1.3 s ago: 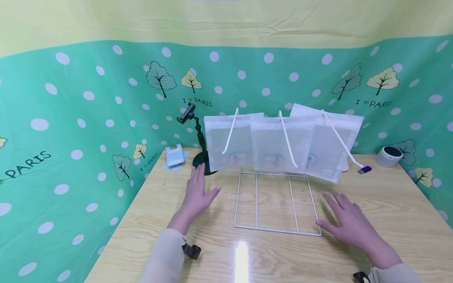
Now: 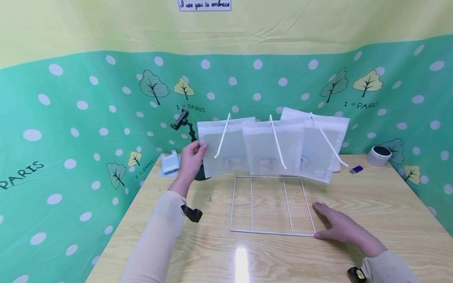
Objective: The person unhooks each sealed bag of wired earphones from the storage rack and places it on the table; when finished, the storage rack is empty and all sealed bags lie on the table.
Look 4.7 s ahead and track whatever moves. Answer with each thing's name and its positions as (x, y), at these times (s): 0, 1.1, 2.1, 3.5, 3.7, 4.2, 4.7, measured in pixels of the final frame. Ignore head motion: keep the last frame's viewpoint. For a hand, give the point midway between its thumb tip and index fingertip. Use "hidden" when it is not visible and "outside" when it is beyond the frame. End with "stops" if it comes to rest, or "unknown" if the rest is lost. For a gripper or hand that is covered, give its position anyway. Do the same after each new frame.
white sealed earphone bag: (224, 147) (224, 156) (221, 175) (175, 183) (177, 187) (199, 201) (205, 211)
left hand: (204, 146) (201, 151) (195, 173) (133, 177) (141, 180) (173, 188) (183, 193)

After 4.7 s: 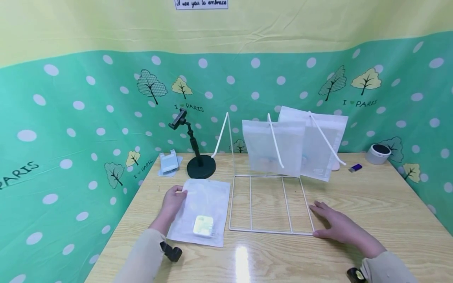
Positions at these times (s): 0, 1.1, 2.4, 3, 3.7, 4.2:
white sealed earphone bag: (273, 148) (273, 148) (273, 149) (273, 151) (272, 156) (274, 165)
left hand: (182, 193) (199, 181) (244, 148) (250, 153) (248, 156) (250, 166)

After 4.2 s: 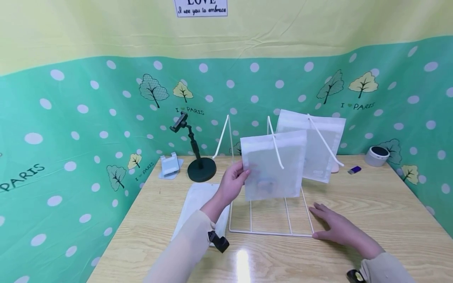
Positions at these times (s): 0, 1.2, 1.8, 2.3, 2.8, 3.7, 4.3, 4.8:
white sealed earphone bag: (273, 166) (278, 195) (261, 197) (191, 184) (150, 185) (151, 213) stops
left hand: (249, 167) (247, 193) (225, 194) (160, 189) (121, 192) (128, 206) (133, 205) (141, 195)

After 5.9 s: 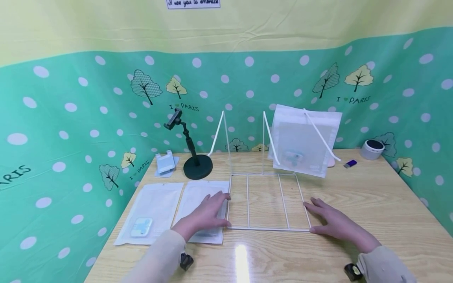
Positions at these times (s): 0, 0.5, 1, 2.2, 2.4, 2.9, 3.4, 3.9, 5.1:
white sealed earphone bag: (304, 142) (304, 142) (304, 142) (304, 144) (304, 144) (307, 146) (312, 157) (325, 173) hidden
right hand: (305, 219) (305, 219) (305, 217) (326, 155) (323, 153) (325, 153) (335, 159) (351, 174) unknown

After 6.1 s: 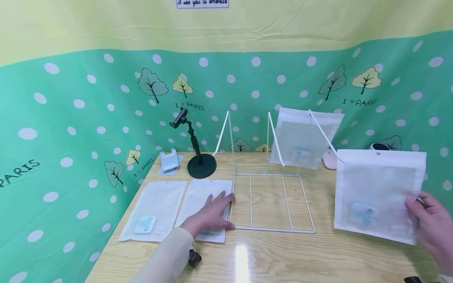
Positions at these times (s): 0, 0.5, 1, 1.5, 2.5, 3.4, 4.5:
white sealed earphone bag: (379, 196) (360, 205) (344, 205) (340, 207) (340, 212) stops
right hand: (407, 199) (384, 199) (366, 198) (361, 204) (334, 143) (332, 145) unknown

